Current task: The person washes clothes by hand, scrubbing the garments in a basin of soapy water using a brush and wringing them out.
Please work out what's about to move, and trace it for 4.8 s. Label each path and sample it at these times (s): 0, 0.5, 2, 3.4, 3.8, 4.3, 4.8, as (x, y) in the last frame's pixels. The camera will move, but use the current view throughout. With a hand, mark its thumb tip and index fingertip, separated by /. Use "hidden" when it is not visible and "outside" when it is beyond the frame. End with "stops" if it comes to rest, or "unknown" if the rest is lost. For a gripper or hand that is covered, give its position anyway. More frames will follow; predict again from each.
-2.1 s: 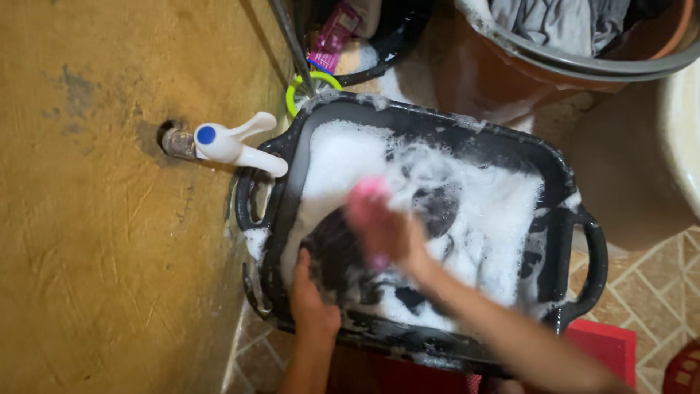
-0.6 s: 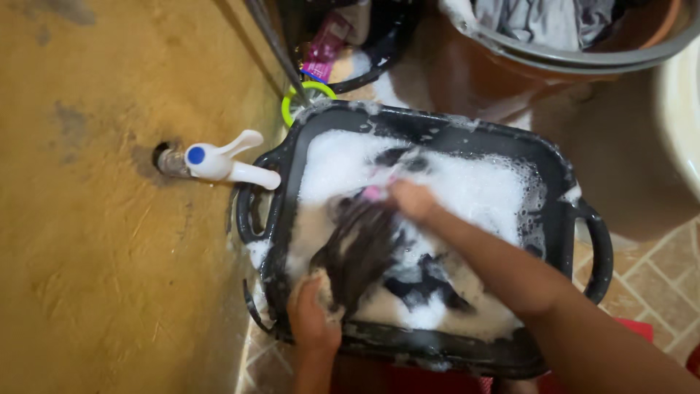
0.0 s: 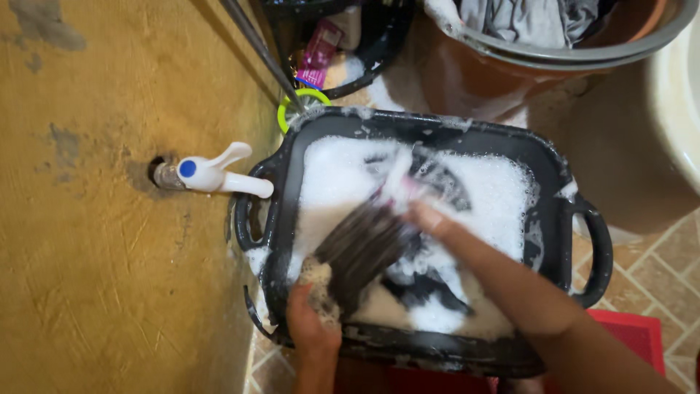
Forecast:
pink scrub brush: (402, 197) (405, 242) (614, 132) (433, 231) (421, 235) (360, 250) (399, 239)
grey and black garment: (366, 247) (390, 263) (429, 210) (358, 238) (383, 222) (349, 257) (348, 262)
left hand: (309, 287)/(316, 265) (422, 311)/(424, 294) (322, 223)/(334, 221) (302, 242)/(292, 227) (373, 252)/(367, 256) (305, 252)/(308, 248) (281, 261)/(291, 251)
right hand: (396, 205)/(398, 204) (394, 284)/(404, 267) (579, 164)/(572, 157) (432, 215)/(439, 199) (427, 248)/(428, 216) (388, 228)/(390, 200) (402, 235)/(406, 208)

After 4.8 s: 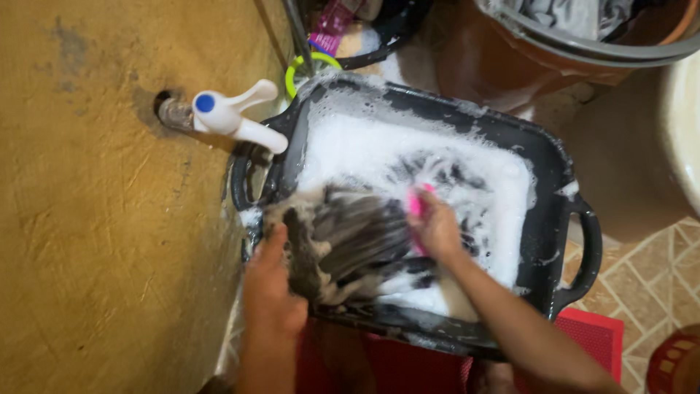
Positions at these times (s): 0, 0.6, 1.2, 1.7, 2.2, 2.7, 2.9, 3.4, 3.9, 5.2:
pink scrub brush: (419, 217) (487, 212) (622, 297) hidden hidden hidden hidden hidden hidden hidden
grey and black garment: (350, 241) (377, 232) (399, 238) (441, 280) (538, 287) (580, 315) (551, 283) (552, 280) (483, 298) (488, 292)
left hand: (281, 233)/(292, 225) (347, 274)/(344, 276) (374, 219)/(368, 215) (513, 281)/(491, 254) (435, 237)/(432, 206) (558, 281)/(492, 177) (510, 256)/(469, 194) (468, 219)/(442, 208) (486, 149)/(522, 159) (539, 278)/(553, 274)
right hand: (403, 221)/(409, 194) (446, 198)/(455, 172) (500, 244)/(501, 225) (473, 196)/(465, 196) outside outside outside outside (583, 217)/(552, 214) (428, 265)/(415, 274)

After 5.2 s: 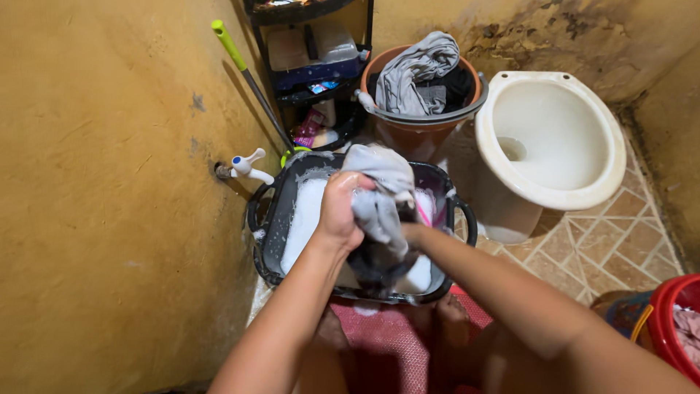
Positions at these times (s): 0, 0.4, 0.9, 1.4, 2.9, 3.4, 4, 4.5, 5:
grey and black garment: (380, 217) (378, 213) (390, 217) (378, 200) (376, 181) (349, 213) (388, 172) (382, 213) (394, 198)
left hand: (365, 180)/(371, 180) (356, 170)/(366, 175) (405, 193)/(397, 184) (377, 179)/(383, 159) (257, 180)/(269, 182) (341, 142)/(355, 150) (374, 208)/(370, 213) (377, 162)/(383, 163) (404, 187)/(404, 169)
right hand: (365, 226)/(360, 234) (368, 164)/(358, 169) (381, 155)/(372, 155) (372, 207)/(363, 212) (498, 77)/(494, 90) (376, 227)/(372, 185) (410, 112)/(394, 112) (399, 182)/(395, 192) (379, 192)/(366, 188)

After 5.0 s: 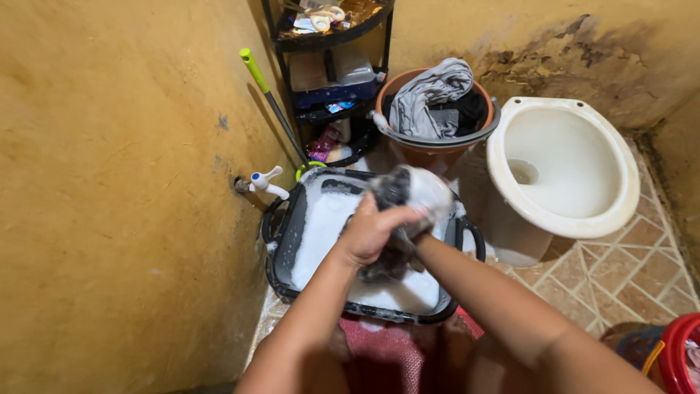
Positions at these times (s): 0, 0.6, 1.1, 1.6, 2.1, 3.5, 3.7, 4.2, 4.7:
grey and black garment: (402, 213) (402, 204) (405, 228) (399, 210) (410, 208) (419, 215) (383, 214) (384, 224) (386, 255)
left hand: (412, 206)/(413, 188) (382, 184)/(384, 182) (401, 213)/(390, 198) (381, 193)/(380, 192) (398, 207)/(379, 180) (398, 194)/(402, 185) (356, 182)/(355, 191) (298, 204)/(297, 213) (357, 269)/(338, 276)
right hand: (388, 205)/(375, 200) (397, 179)/(390, 164) (386, 205)/(380, 197) (381, 207)/(376, 201) (397, 194)/(391, 189) (399, 198)/(394, 200) (384, 198)/(382, 203) (453, 112)/(452, 100) (441, 258)/(443, 258)

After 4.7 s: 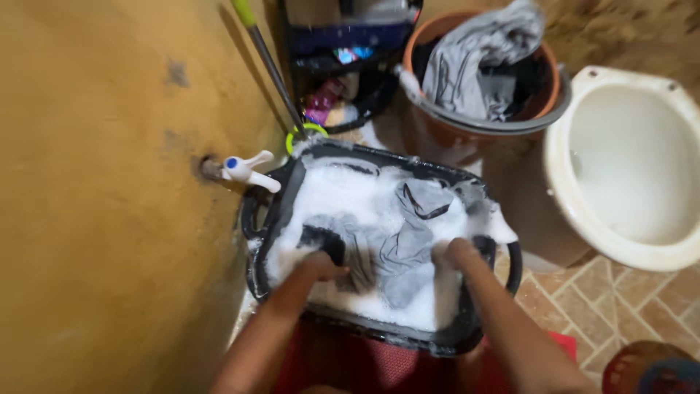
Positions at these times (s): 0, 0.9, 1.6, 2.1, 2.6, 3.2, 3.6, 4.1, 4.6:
pink scrub brush: hidden (421, 284) (401, 238) (413, 253) (427, 250) (334, 258) (351, 246) (408, 226) (462, 206)
grey and black garment: (383, 252) (344, 250) (313, 262) (313, 268) (342, 260) (343, 247) (318, 253) (313, 255) (335, 267)
left hand: (348, 268)/(325, 273) (292, 241)/(302, 234) (228, 249)/(239, 256) (247, 267)/(258, 268) (302, 282)/(310, 278) (296, 255)/(305, 264) (287, 251)/(295, 259) (230, 268)/(244, 254) (293, 282)/(285, 265)
right hand: (447, 259)/(449, 257) (406, 254)/(421, 233) (393, 245)/(398, 226) (412, 248)/(424, 245) (432, 273)/(435, 265) (354, 276)/(349, 263) (358, 268)/(355, 239) (437, 258)/(438, 250) (453, 228)/(458, 233)

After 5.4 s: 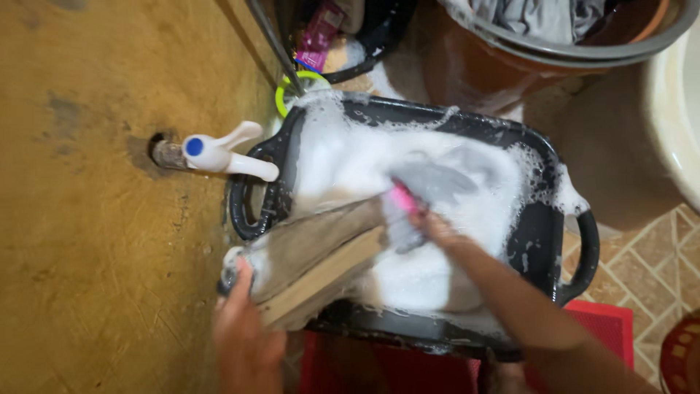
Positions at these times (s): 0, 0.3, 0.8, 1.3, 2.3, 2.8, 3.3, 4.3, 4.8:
pink scrub brush: (405, 202) (380, 240) (439, 224) (491, 208) (398, 240) (437, 237) (397, 227) (576, 100) (421, 206)
grey and black garment: (334, 252) (338, 254) (346, 267) (381, 260) (346, 255) (342, 261) (341, 269) (401, 229) (348, 261)
left hand: (254, 270)/(274, 274) (294, 252)/(299, 250) (261, 287)/(278, 269) (333, 304)/(338, 300) (281, 258)/(291, 254) (257, 276)/(268, 264) (265, 286)/(275, 275) (335, 262)/(337, 252) (265, 269)/(289, 260)
right hand: (413, 208)/(411, 199) (390, 242)/(394, 218) (436, 210)/(437, 205) (497, 231)/(502, 223) (395, 241)/(393, 243) (425, 214)/(426, 219) (401, 221)/(397, 214) (542, 164)/(541, 150) (410, 221)/(412, 213)

